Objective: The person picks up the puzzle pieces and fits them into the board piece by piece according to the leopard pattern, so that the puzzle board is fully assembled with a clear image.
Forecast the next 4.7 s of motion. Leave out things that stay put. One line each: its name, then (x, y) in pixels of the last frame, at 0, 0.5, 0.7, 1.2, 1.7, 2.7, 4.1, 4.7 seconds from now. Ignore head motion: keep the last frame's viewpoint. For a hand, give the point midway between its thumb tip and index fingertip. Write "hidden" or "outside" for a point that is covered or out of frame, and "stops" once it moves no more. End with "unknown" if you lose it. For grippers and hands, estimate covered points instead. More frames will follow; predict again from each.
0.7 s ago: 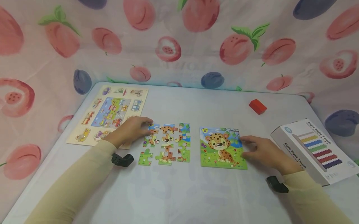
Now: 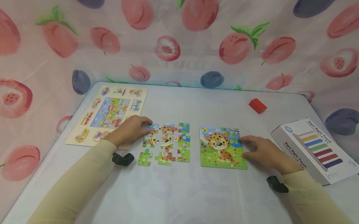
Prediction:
leopard puzzle board: (222, 147) (222, 147) (222, 147) (222, 147) (223, 148) (220, 148) (214, 149) (214, 148)
jigsaw piece with bee and ear: (154, 128) (153, 128) (153, 127) (152, 124) (163, 124) (189, 133) (199, 134) (200, 133)
left hand: (153, 128) (153, 127) (154, 126) (153, 123) (163, 122) (190, 132) (200, 134) (202, 134)
right hand: (240, 147) (240, 147) (240, 147) (240, 147) (240, 147) (237, 148) (232, 148) (232, 149)

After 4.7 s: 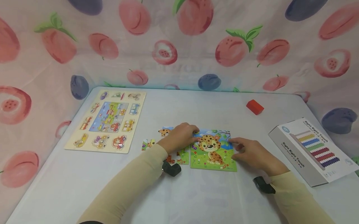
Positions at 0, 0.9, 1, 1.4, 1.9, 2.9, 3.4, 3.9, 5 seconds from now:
left hand: (200, 136) (200, 136) (200, 136) (200, 136) (200, 134) (199, 132) (179, 128) (167, 129) (166, 130)
right hand: (230, 150) (229, 149) (229, 149) (228, 147) (228, 141) stops

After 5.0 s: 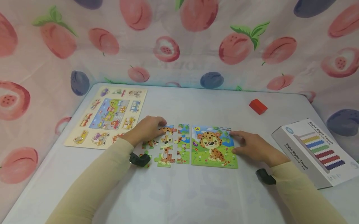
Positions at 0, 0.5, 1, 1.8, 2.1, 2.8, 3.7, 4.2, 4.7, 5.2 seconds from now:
jigsaw piece with spotted forehead: (168, 129) (168, 129) (170, 126) (191, 127) (197, 128) (206, 131) (212, 132) stops
left hand: (167, 128) (166, 128) (168, 126) (190, 126) (196, 127) (204, 129) (209, 131) stops

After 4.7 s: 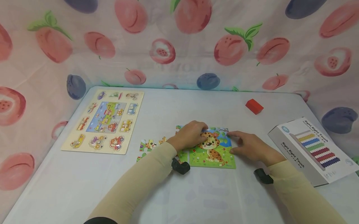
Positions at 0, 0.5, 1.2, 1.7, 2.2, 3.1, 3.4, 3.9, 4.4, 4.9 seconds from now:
left hand: (208, 133) (208, 132) (208, 133) (202, 130) (191, 128) (180, 128) stops

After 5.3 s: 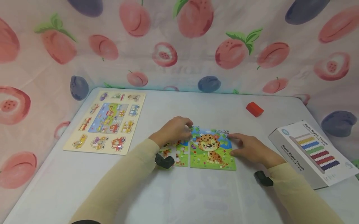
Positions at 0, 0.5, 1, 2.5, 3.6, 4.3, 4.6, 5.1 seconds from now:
jigsaw piece with sky and leaves: (195, 131) (209, 133) (220, 135) (223, 136) stops
left hand: (193, 130) (206, 132) (215, 134) (221, 135) (218, 135) (200, 132) (189, 130) (170, 132)

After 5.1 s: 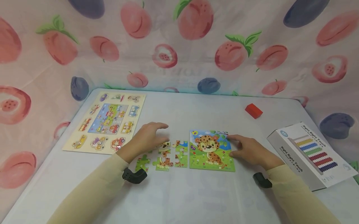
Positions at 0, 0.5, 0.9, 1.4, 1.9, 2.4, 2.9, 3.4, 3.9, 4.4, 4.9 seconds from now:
jigsaw piece with butterfly and cheek: (149, 147) (149, 147) (149, 147) (149, 147) (148, 147) (148, 146) (159, 145) (178, 146) (194, 147) (200, 147) (199, 146)
left hand: (170, 133) (155, 142) (147, 146) (145, 146) (145, 146) (144, 145) (154, 145) (175, 146) (189, 147) (197, 147) (197, 146)

